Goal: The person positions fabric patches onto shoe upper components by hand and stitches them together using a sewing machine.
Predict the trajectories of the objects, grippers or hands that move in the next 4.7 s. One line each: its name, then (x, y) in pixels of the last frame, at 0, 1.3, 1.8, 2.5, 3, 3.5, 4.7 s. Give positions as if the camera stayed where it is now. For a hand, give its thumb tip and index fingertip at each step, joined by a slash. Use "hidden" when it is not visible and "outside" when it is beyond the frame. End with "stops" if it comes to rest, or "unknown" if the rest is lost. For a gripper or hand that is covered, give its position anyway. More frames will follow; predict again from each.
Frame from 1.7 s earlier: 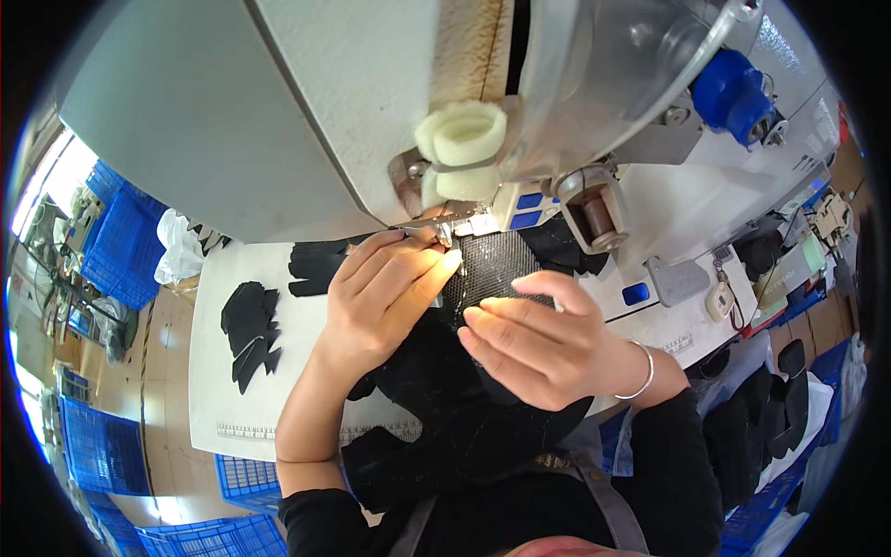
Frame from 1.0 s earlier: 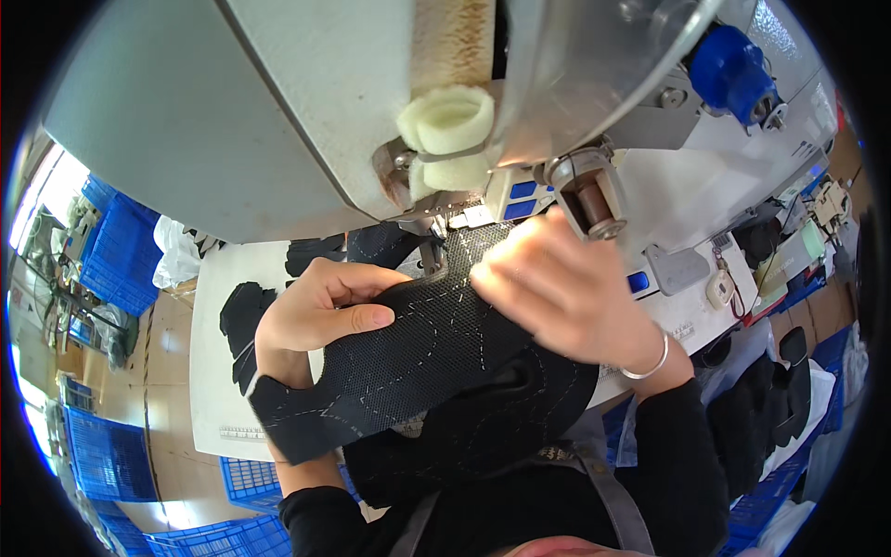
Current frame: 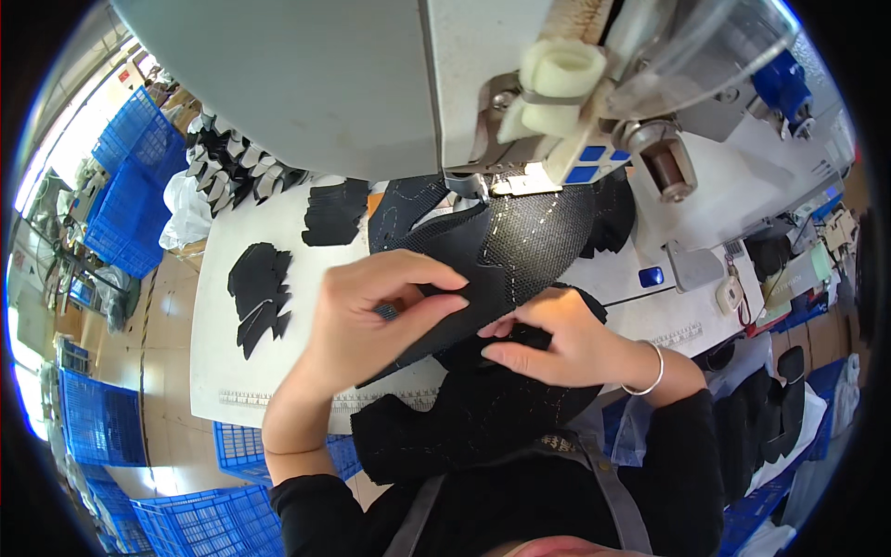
black mesh shoe upper: (508, 255) (477, 276) (450, 284) (428, 284) (432, 230) (452, 212) (394, 206)
long black fabric patch: (445, 278) (451, 299) (482, 291) (482, 261) (501, 226) (488, 214) hidden
left hand: (446, 302)/(448, 279) (477, 231)/(461, 250) (484, 232)/(483, 218) (463, 224)/(457, 197) (454, 296)/(474, 253) (447, 243)/(469, 230) (444, 242)/(465, 216)
right hand: (492, 361)/(492, 334) (497, 306)/(496, 350) (524, 265)/(526, 296) (518, 231)/(519, 269) (505, 239)/(502, 274) (552, 251)/(545, 228) (570, 207)/(573, 190)

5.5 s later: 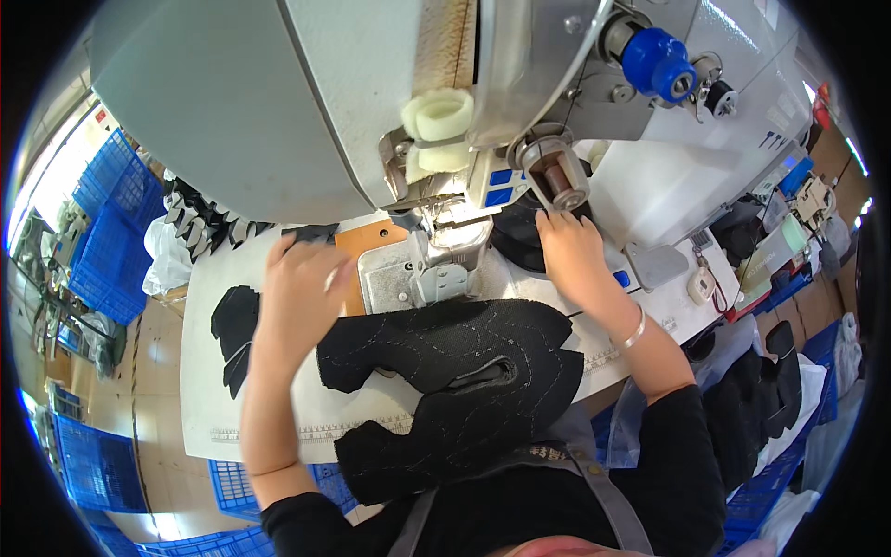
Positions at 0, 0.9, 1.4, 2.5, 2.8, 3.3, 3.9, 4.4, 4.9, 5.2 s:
black mesh shoe upper: (459, 379) (445, 344) (471, 362) (448, 347) (445, 347) (424, 308) (413, 339) (443, 322) (432, 310) (429, 290)
curved black fabric patch: (235, 341) (359, 352) (446, 327) (411, 267) (399, 253) (371, 239) (390, 273) (415, 265) (401, 256) (388, 246)
left hand: (341, 270)/(335, 265) (337, 331)/(327, 318) (430, 295)/(431, 269) (407, 281)/(409, 248) (399, 291)/(424, 265) (411, 298)/(428, 263) (407, 325)/(386, 248) (412, 350)/(385, 267) (378, 302)/(361, 252) (474, 329)/(446, 263)
right hand: (547, 240)/(544, 220) (502, 318)/(502, 302) (493, 300)/(486, 285) (480, 249)/(473, 222) (479, 279)/(469, 246) (492, 299)/(484, 249) (508, 257)/(481, 244) (507, 246)/(491, 243) (499, 250)/(485, 236) (491, 253)/(476, 235)

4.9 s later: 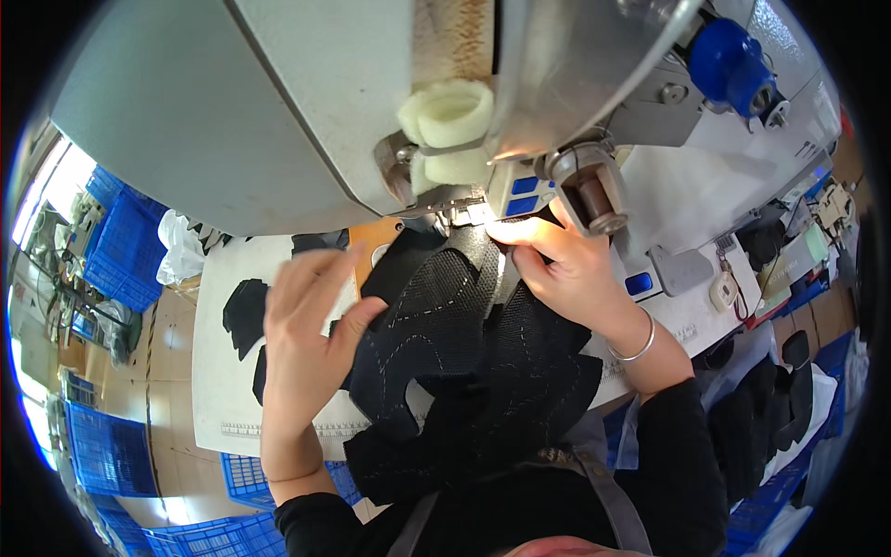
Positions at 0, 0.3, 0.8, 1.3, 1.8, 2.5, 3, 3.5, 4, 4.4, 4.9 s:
black mesh shoe upper: (443, 313) (440, 292) (479, 249) (497, 251) (479, 271) (471, 291) (408, 333) (420, 309) (429, 303) (470, 284) (472, 278)
curved black fabric patch: (408, 262) (394, 250) (379, 247) (361, 242) (375, 232) hidden hidden hidden hidden hidden hidden
long black fabric patch: (319, 245) (319, 245) (319, 245) (319, 245) (319, 245) (319, 245) (319, 245) (319, 245) (301, 255) (411, 317) (439, 315)
left hand: (386, 306)/(368, 253) (487, 336)/(458, 266) (422, 299)/(436, 261) (394, 273)/(419, 248) (428, 279)/(438, 246) (421, 272)/(439, 244) (334, 405)/(397, 315) (329, 297)/(310, 232) (319, 277)/(301, 266) (437, 339)/(444, 315) (440, 340)/(454, 306)
right hand: (515, 250)/(501, 236) (506, 254)/(491, 235) (477, 282)/(476, 265) (448, 303)/(447, 271) (538, 321)/(492, 299) (475, 304)/(478, 303) (511, 281)/(495, 266) (523, 282)/(492, 266) (515, 367)/(497, 358) (470, 364)/(466, 348) (472, 342)/(473, 360)

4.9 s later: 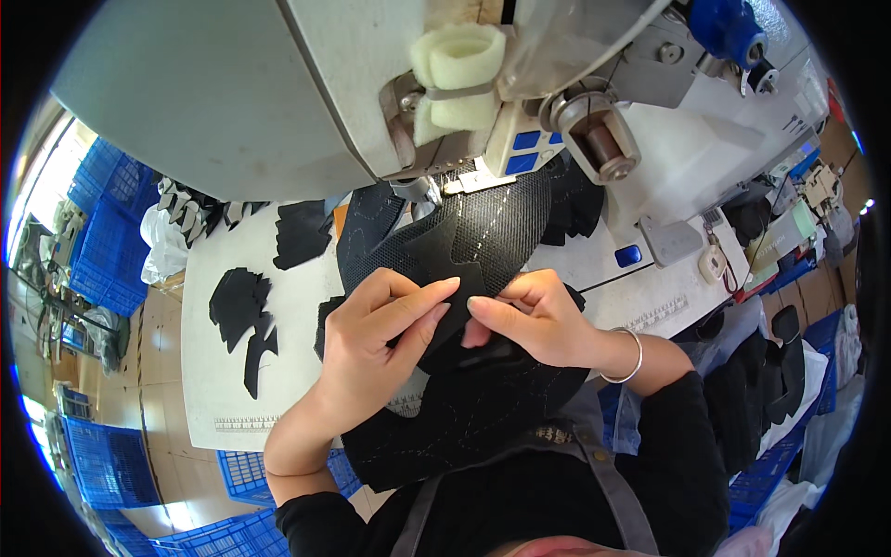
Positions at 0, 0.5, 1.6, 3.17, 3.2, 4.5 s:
black mesh shoe upper: (466, 251) (436, 273) (415, 302) (461, 210) (462, 207) hidden
long black fabric patch: (439, 285) (403, 313) (454, 278) (437, 196) (442, 188) hidden
curved black fabric patch: (251, 331) (251, 331) (251, 331) (251, 331) (251, 331) (252, 313)
left hand: (436, 316)/(449, 280) (440, 240)/(393, 255) (438, 225)/(432, 217) (394, 247)/(411, 225) (404, 259)/(421, 231) (281, 313)/(264, 309)
right hand: (469, 317)/(470, 336) (465, 320)/(465, 352) (490, 234)/(505, 268) (495, 242)/(498, 230) (503, 235)/(507, 225) (536, 279)/(529, 237)

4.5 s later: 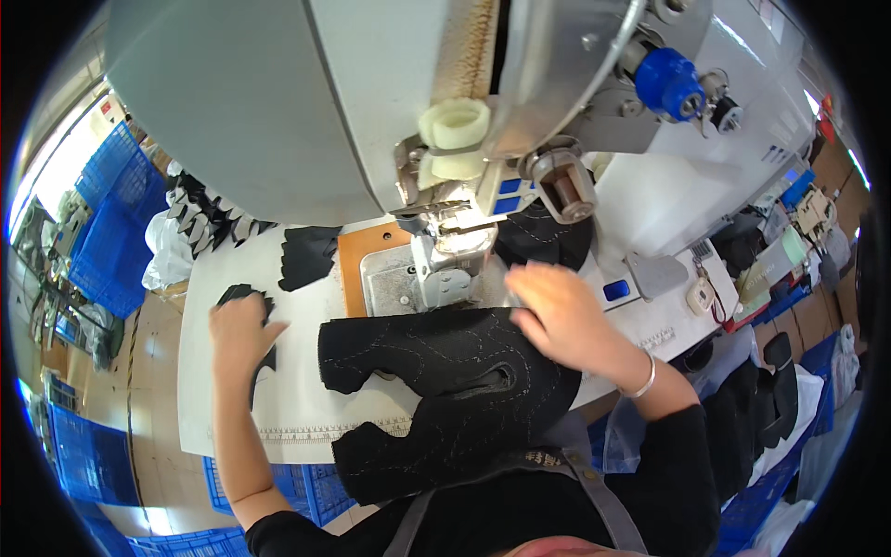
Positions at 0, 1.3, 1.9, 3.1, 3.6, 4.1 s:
black mesh shoe upper: (459, 386) (461, 373) (453, 370) (452, 341) (434, 332) (410, 337)
curved black fabric patch: (253, 327) (440, 347) (442, 338) (405, 264) (376, 256) (393, 272)
left hand: (281, 330)/(264, 325) (438, 319)/(441, 294) (427, 302)/(409, 292) (408, 298)/(430, 268) (390, 282)/(415, 252) (393, 303)/(377, 225)
right hand: (525, 310)/(519, 270) (477, 312)/(474, 308) (470, 305)/(473, 290) (479, 246)/(490, 232) (491, 260)/(496, 215) (509, 266)/(481, 255)

